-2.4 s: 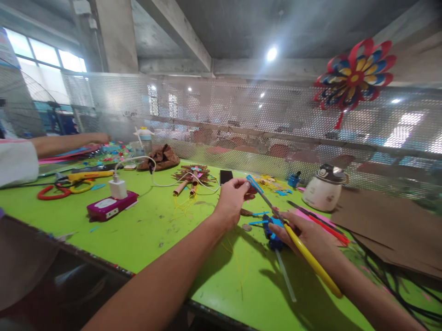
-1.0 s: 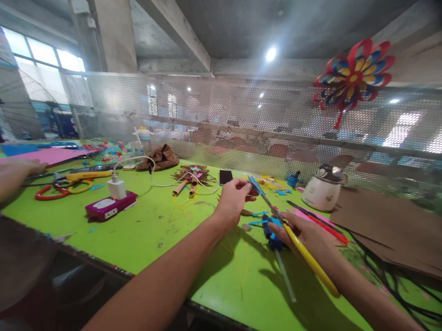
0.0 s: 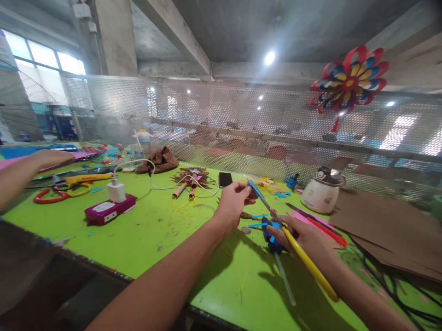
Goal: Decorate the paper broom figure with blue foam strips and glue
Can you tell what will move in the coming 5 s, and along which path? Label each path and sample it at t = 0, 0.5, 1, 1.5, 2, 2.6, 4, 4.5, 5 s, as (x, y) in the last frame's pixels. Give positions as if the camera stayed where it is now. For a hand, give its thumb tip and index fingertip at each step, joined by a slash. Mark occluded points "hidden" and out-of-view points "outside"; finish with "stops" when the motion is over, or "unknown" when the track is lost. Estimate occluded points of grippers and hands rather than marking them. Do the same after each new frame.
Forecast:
yellow-handled scissors: (289, 236) (287, 238) (287, 238) (287, 238) (287, 239) (319, 224) (344, 247) stops
left hand: (252, 188)/(251, 191) (250, 187)/(251, 188) (249, 186)/(250, 189) (249, 187)/(249, 190) (250, 191)/(249, 192) (257, 211)/(257, 206) (258, 216)/(258, 214) (266, 204)/(269, 205) (292, 196)/(295, 200)
right hand: (272, 228)/(268, 223) (271, 229)/(268, 222) (271, 229)/(269, 225) (271, 230)/(269, 226) (269, 232)/(268, 231) (302, 212)/(308, 211) (265, 212)/(264, 206) (300, 214)/(296, 221) (312, 213)/(307, 218)

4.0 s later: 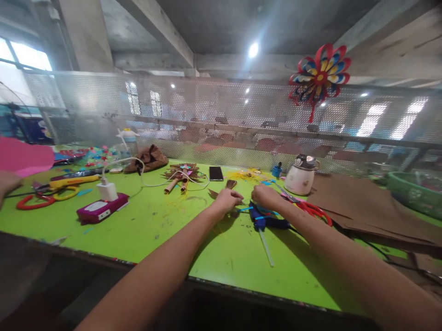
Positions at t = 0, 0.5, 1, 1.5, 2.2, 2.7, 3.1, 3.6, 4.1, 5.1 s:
blue foam strip: hidden (277, 189) (282, 184) (273, 196) (270, 199) (268, 193) (273, 194) (270, 193) (271, 197) (282, 192)
left hand: (245, 202)/(244, 200) (250, 191)/(253, 191) (273, 182)/(274, 185) (273, 196)/(267, 196) (270, 201)/(270, 205) (263, 199)/(263, 198) (268, 201)/(267, 202) (268, 200)/(264, 200) (269, 204)/(265, 203) (224, 176)/(225, 180)
right hand: (251, 198)/(250, 193) (279, 196)/(277, 203) (288, 194)/(285, 199) (278, 199)/(277, 207) (273, 198)/(274, 202) (285, 184)/(285, 197) (268, 198)/(274, 205) (291, 180)/(287, 188) (285, 184)/(286, 191) (278, 195)/(281, 199)

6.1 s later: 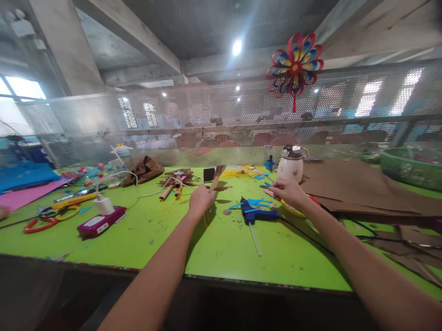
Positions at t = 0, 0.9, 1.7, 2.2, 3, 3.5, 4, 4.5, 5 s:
blue foam strip: (267, 186) (272, 166) (275, 164) (264, 174) (265, 188) (269, 186) (266, 181) (259, 177) (246, 187)
brown paper broom figure: (227, 193) (256, 182) (255, 180) (241, 177) (223, 174) (226, 175) (228, 176) (230, 175) (242, 178)
right hand: (269, 190)/(272, 195) (273, 172)/(273, 172) (275, 172)/(276, 172) (267, 177)/(266, 181) (269, 192)/(276, 199) (271, 188)/(274, 194) (271, 182)/(270, 180) (270, 179)/(270, 175) (254, 185)/(253, 186)

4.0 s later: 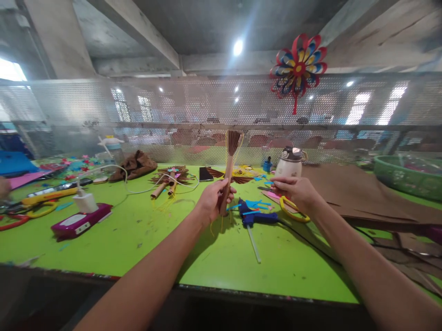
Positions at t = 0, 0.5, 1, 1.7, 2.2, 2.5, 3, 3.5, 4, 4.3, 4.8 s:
blue foam strip: (267, 182) (261, 177) (248, 187) (247, 186) (246, 187) (246, 187) (246, 186) (244, 186) (242, 184) (237, 181) (228, 177)
brown paper broom figure: (228, 175) (231, 173) (243, 177) (248, 180) (248, 180) (246, 179) (248, 180) (247, 180) (242, 177) (237, 174) (229, 172)
left hand: (228, 180)/(231, 185) (232, 182)/(232, 186) (244, 189)/(243, 191) (248, 191)/(249, 194) (248, 188)/(249, 193) (250, 190)/(249, 194) (248, 188)/(250, 194) (248, 188)/(250, 195) (243, 185)/(243, 192) (238, 182)/(237, 191) (229, 179)/(229, 186)
right hand: (273, 183)/(271, 181) (273, 180)/(272, 176) (256, 185)/(255, 187) (254, 185)/(256, 187) (256, 186)/(255, 186) (257, 187)/(256, 183) (257, 187)/(255, 183) (256, 187)/(254, 182) (278, 172)/(276, 173) (277, 180)/(276, 185) (272, 193)/(274, 198)

